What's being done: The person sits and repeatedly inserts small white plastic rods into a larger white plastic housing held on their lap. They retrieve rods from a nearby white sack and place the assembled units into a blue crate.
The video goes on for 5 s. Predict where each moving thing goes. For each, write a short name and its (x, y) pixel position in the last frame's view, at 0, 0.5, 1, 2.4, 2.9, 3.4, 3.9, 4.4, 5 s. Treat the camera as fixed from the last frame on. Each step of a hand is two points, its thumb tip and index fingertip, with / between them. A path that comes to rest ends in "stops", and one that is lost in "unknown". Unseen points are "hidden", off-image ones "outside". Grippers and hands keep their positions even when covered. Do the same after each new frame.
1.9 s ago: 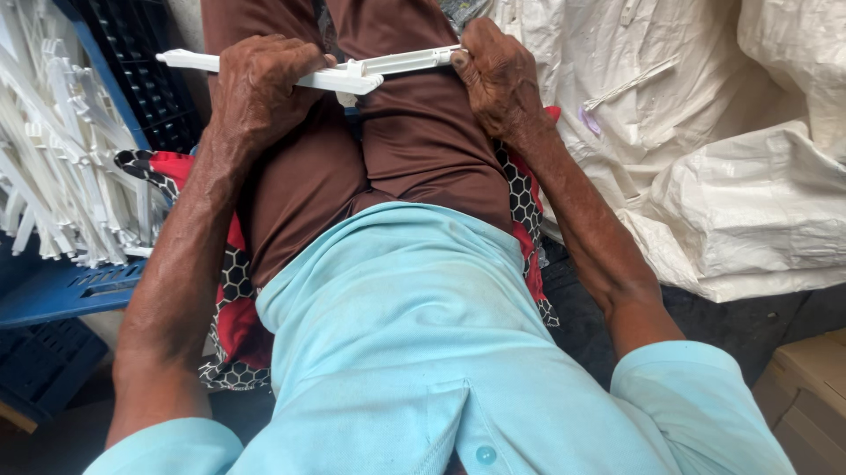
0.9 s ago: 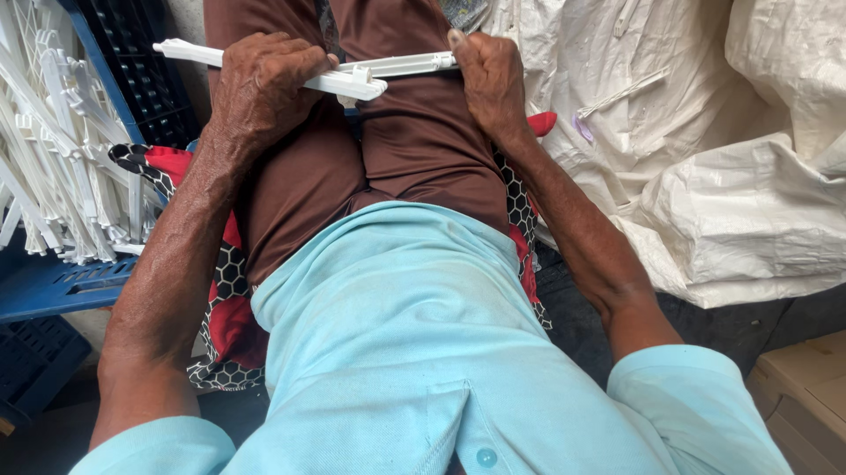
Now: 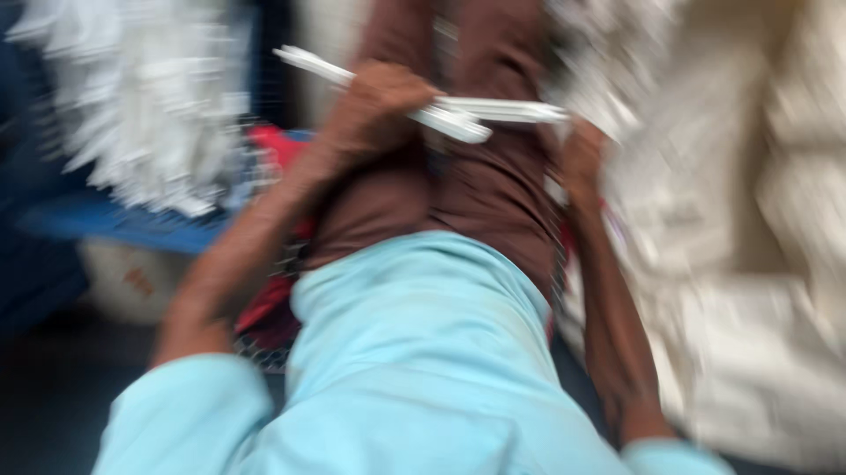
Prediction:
long white plastic housing: (383, 95) (58, 129) outside outside outside (384, 74) (396, 93) (415, 86) (417, 71)
small white plastic rod: hidden hidden hidden (525, 45) (580, 36) (505, 75) (493, 109) (519, 103) (528, 95)
left hand: (421, 100)/(431, 92) (104, 52)/(77, 43) outside outside (445, 4)/outside (420, 94)/(414, 71) (431, 116)/(434, 83) (459, 105)/(455, 84) (464, 96)/(458, 77)
right hand: (564, 118)/(564, 115) (614, 94)/(603, 118) (536, 58)/(535, 63) (527, 44)/(538, 31) (582, 44)/(588, 32) (520, 83)/(528, 69) (501, 116)/(511, 103) (538, 84)/(540, 119) (535, 88)/(540, 102)

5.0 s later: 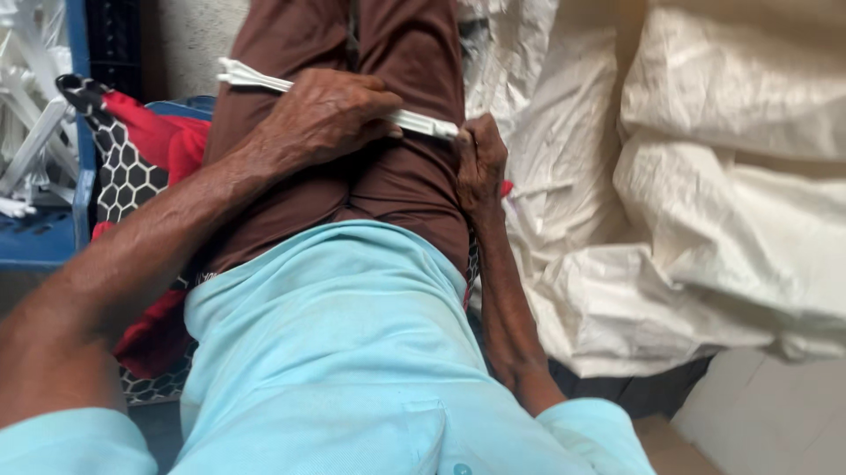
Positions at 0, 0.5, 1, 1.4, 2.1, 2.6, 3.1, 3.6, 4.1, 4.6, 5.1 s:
right hand: (462, 127)/(463, 138) (459, 133)/(457, 144) (459, 133)/(460, 143) (465, 122)/(462, 146) (464, 125)/(462, 154) (463, 127)/(461, 154) (463, 126)/(460, 155) (466, 129)/(462, 152) (465, 129)/(464, 154) stops

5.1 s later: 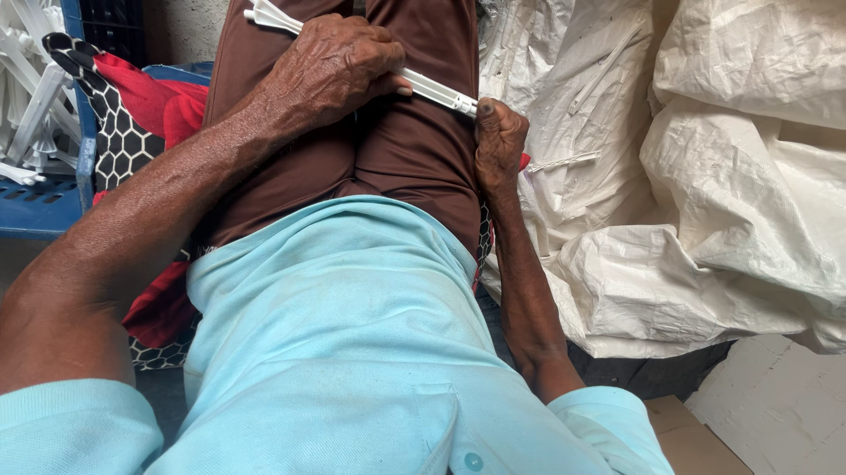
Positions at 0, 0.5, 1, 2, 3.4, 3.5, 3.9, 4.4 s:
long white plastic housing: (361, 58) (358, 56) (360, 58) (360, 59) (350, 66) (358, 82) outside hidden
left hand: (410, 89)/(391, 67) (408, 88)/(387, 70) (408, 87)/(385, 70) (411, 88)/(384, 73) (395, 89)/(388, 75) (399, 95)/(402, 77) outside outside
right hand: (488, 99)/(487, 134) (484, 100)/(481, 133) (481, 101)/(484, 131) (483, 107)/(482, 129) (487, 116)/(490, 120) (480, 123)/(485, 113) (528, 132)/(517, 147) (404, 77)/(404, 71)

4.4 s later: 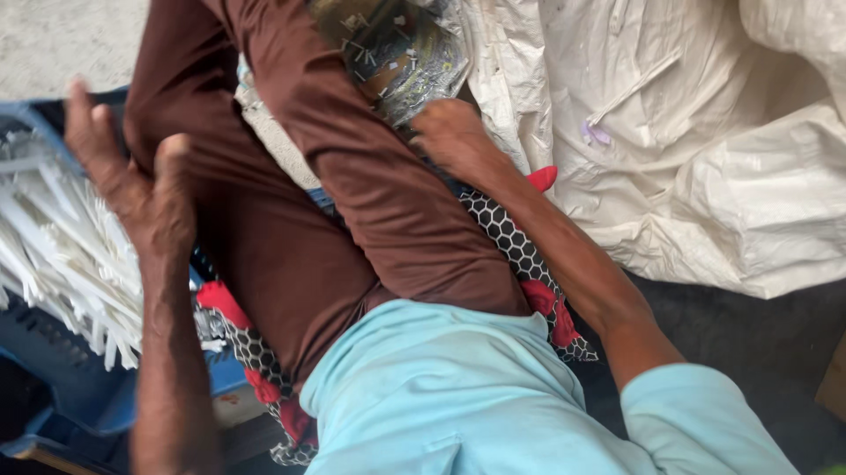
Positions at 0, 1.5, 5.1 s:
left hand: (185, 157)/(92, 108) (222, 7)/outside unknown
right hand: (419, 135)/(418, 126) (355, 114)/(338, 102) (602, 77)/(609, 43)

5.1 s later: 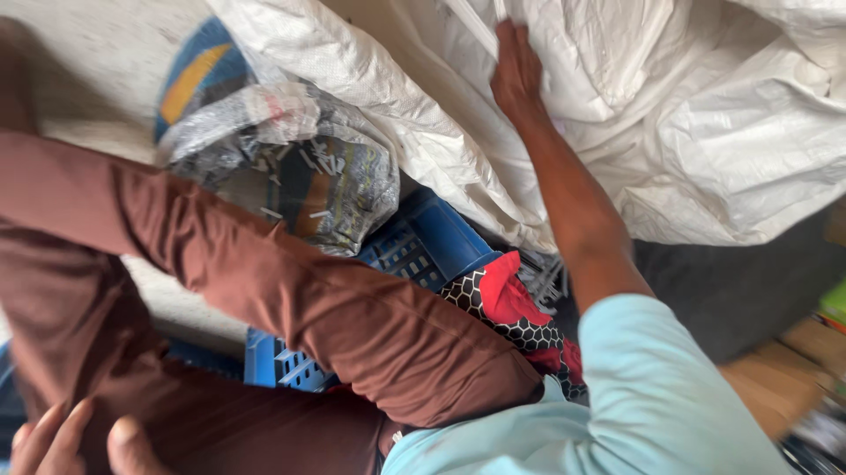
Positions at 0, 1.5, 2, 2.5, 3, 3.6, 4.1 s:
long white plastic housing: hidden outside outside (270, 463) (270, 448) (275, 446) (276, 433)
bunch of white plastic housings: (476, 24) outside outside outside outside outside outside
right hand: (512, 59)/(504, 23) outside outside (361, 201)/(348, 193) (312, 146)/(309, 122) (308, 147)/(287, 140) (309, 184)/(308, 175)

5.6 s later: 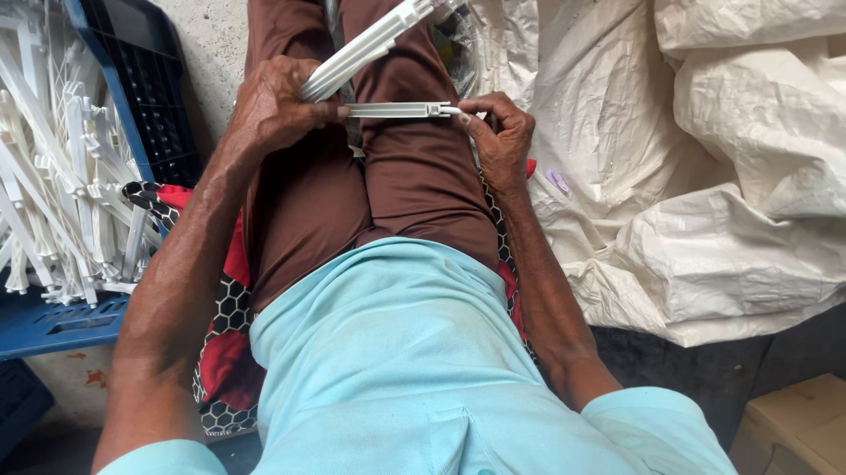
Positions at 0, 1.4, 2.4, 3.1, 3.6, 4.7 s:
right hand: (459, 116)/(462, 107) (465, 105)/(462, 124) (466, 98)/(464, 116) (461, 107)/(461, 119) (466, 105)/(465, 122) (458, 95)/(461, 123)

